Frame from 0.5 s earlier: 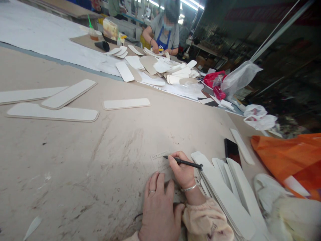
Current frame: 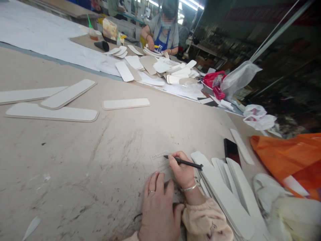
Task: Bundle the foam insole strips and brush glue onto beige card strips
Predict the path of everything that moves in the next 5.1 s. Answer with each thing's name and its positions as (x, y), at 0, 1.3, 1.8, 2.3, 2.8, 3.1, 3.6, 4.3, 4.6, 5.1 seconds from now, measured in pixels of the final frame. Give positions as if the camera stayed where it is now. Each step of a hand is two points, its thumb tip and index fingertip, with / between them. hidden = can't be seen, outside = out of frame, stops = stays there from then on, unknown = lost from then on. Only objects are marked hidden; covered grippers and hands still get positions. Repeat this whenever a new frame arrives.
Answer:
black pen: (184, 162) (190, 181) (223, 213) (223, 209) (217, 199) (218, 199) (223, 201) (224, 199) (221, 198) (217, 195)
beige handwritten note card: (161, 165) (167, 170) (176, 185) (179, 186) (182, 188) (184, 190) stops
left hand: (179, 204)/(174, 183) (168, 186)/(166, 174) (164, 183)/(164, 191) (167, 184)/(163, 196) (171, 186)/(162, 198) (175, 190)/(167, 200) (178, 191)/(172, 201) (180, 191)/(173, 201) (177, 189)/(169, 200) (177, 189)/(168, 199)
right hand: (170, 156)/(171, 159) (175, 169)/(181, 168) (191, 179)/(202, 181) (192, 177)/(207, 177) (191, 174)/(205, 172) (195, 177)/(209, 174) (200, 178)/(214, 176) (200, 177)/(213, 174) (196, 178)/(213, 173) (192, 177)/(211, 172)

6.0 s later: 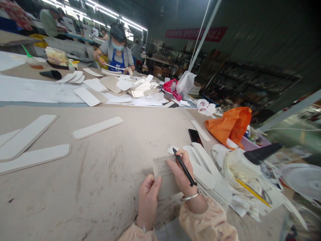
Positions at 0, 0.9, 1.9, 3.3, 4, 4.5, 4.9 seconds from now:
black pen: (184, 167) hidden (183, 171) (175, 173) (178, 173) stops
beige handwritten note card: (166, 176) (166, 176) (163, 175) (156, 176) stops
left hand: (161, 178)/(161, 186) (160, 178)/(158, 187) (156, 175)/(157, 184) (152, 172)/(155, 172) (155, 174)/(155, 172) stops

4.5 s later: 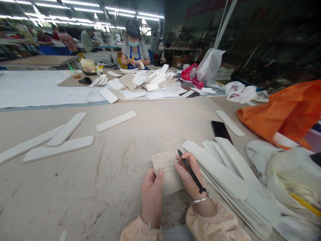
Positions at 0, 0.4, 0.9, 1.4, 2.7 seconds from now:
black pen: (191, 171) (190, 171) (208, 113) (208, 127) (289, 153)
beige handwritten note card: (167, 173) (166, 170) (192, 119) (201, 128) hidden
left hand: (163, 170)/(164, 168) (161, 168)/(163, 169) (157, 167)/(155, 169) (162, 169)/(162, 172) unknown
right hand: (176, 165)/(182, 159) (174, 166)/(180, 160) (199, 115)/(201, 110) (209, 129)/(206, 121) outside

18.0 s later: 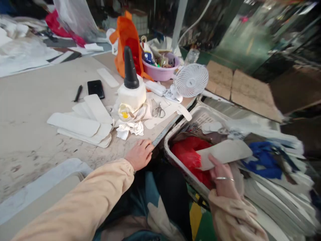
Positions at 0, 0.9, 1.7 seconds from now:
thin stack of beige card strips: hidden outside (4, 197)
left hand: (149, 153)/(152, 150) outside outside

